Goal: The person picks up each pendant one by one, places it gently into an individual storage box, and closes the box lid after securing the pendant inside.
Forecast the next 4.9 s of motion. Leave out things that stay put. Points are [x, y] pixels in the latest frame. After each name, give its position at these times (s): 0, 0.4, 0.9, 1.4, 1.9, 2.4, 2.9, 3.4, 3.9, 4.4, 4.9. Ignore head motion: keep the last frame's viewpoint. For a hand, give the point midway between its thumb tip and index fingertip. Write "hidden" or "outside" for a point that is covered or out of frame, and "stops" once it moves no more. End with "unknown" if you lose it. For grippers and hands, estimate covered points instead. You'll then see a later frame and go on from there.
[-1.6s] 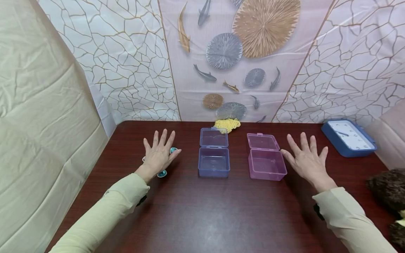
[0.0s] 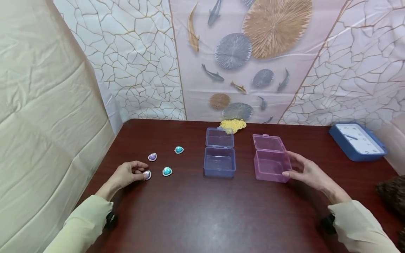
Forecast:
purple heart pendant: [147, 175] [147, 175] [185, 148] [257, 148] [281, 162] [283, 167] [283, 171] [281, 174] stops
left hand: [153, 170] [153, 173] [189, 147] [258, 147] [283, 160] [285, 166] [285, 169] [282, 170] [282, 170] [282, 170] [286, 160]

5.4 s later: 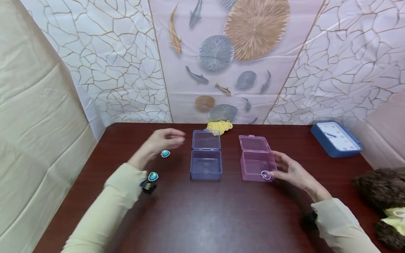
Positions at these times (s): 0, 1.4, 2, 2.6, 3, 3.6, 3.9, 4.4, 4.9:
purple heart pendant: hidden [156, 143] [244, 146] [262, 155] [265, 157] [266, 159] [266, 161] stops
left hand: [189, 139] [162, 142] [246, 144] [265, 153] [268, 155] [268, 158] stops

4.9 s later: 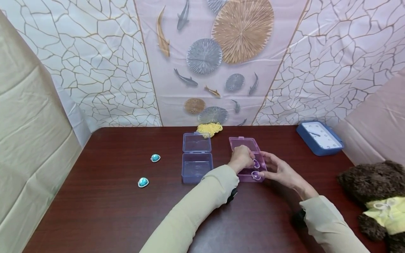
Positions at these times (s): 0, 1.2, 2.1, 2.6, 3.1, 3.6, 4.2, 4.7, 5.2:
turquoise heart pendant: [143, 182] [143, 182] [143, 182] [143, 182] [143, 180] [146, 181] [171, 160] [190, 158] [196, 160]
left hand: [257, 161] [255, 162] [195, 142] [145, 170] [149, 178] [149, 178] [174, 158] [192, 156] [199, 157]
right hand: [262, 162] [262, 162] [248, 152] [212, 162] stops

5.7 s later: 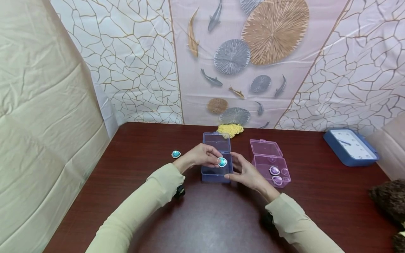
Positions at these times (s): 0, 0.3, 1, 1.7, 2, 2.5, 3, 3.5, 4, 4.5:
turquoise heart pendant: [222, 162] [225, 166] [226, 171] [225, 177] stops
turquoise heart pendant: [176, 154] [176, 154] [176, 154] [176, 154] [176, 154] [176, 154] [176, 154] [177, 154] [181, 153] [209, 152]
left hand: [224, 160] [227, 163] [228, 169] [226, 173] [226, 173] [226, 171] [192, 146] [181, 152] [186, 152] [210, 150]

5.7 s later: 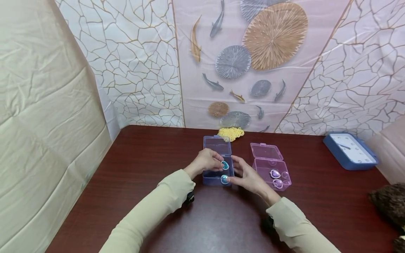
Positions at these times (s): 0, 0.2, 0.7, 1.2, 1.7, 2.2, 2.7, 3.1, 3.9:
left hand: [227, 164] [228, 164] [228, 166] [228, 167] [227, 166] [228, 165] [205, 137] [210, 139] [209, 162]

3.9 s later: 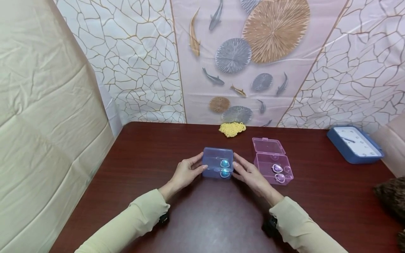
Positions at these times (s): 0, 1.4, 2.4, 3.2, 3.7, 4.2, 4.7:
left hand: [210, 158] [209, 154] [257, 142] [261, 138] [263, 147] [261, 161] unknown
right hand: [237, 158] [242, 157] [292, 166] stops

